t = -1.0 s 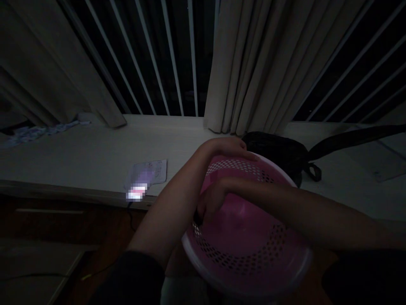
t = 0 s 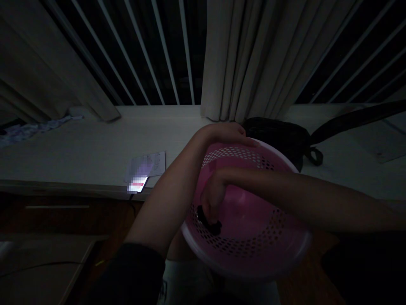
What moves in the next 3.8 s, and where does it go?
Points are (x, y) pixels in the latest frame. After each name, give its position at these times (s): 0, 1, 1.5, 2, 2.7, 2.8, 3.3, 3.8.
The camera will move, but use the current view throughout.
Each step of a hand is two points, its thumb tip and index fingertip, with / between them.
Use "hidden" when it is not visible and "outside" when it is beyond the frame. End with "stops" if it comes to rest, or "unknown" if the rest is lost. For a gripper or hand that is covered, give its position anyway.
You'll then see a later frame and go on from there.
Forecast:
small dark cloth: (209, 224) (204, 215) (202, 212) (209, 219) (207, 216) (206, 215) (213, 221) (219, 227)

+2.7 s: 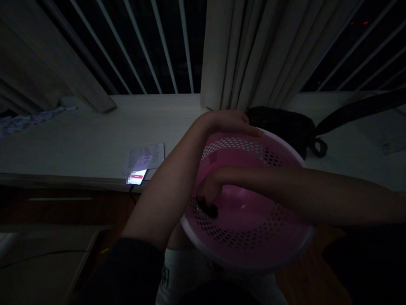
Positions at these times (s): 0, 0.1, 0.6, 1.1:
small dark cloth: (207, 208) (206, 207) (213, 213) (219, 218)

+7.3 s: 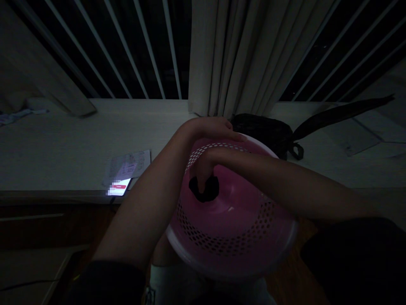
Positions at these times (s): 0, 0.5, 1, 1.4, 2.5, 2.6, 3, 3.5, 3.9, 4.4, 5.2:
pink perforated plastic basket: (231, 206) (231, 205) (234, 204) (234, 204) (235, 204) (235, 204) (235, 205) (234, 204) (237, 203) (235, 203) (235, 199)
small dark cloth: hidden hidden (205, 204) (207, 202) (208, 198) (207, 205) (207, 208) (209, 203) (205, 213) (212, 213) (222, 215)

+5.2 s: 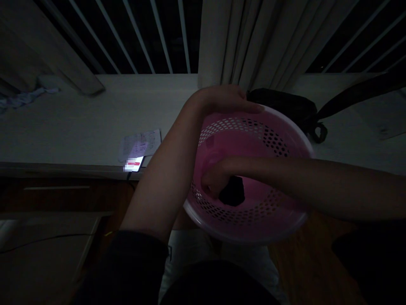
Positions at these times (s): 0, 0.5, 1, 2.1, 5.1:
small dark cloth: (232, 191) (229, 196) (229, 195) (228, 192) (230, 156)
left hand: (267, 112)/(242, 119) (267, 112)/(240, 118) (269, 113)/(242, 120) (267, 111)/(241, 120) (256, 111)/(241, 114)
right hand: (216, 199)/(215, 196) (213, 202)/(209, 203) (213, 202)/(210, 200) (213, 197)/(212, 196) (207, 153)/(212, 150)

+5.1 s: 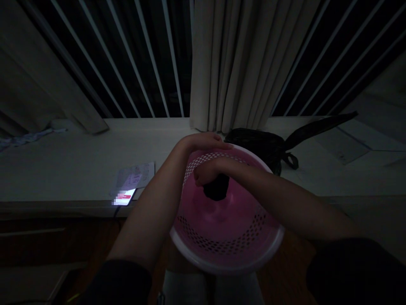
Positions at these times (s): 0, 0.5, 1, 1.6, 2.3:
small dark cloth: (216, 186) (225, 181) (224, 181) (219, 183) (213, 189)
right hand: (195, 185)/(201, 181) (210, 185)/(208, 182) (207, 185)/(207, 181) (211, 181)/(209, 180) (214, 177)/(201, 178)

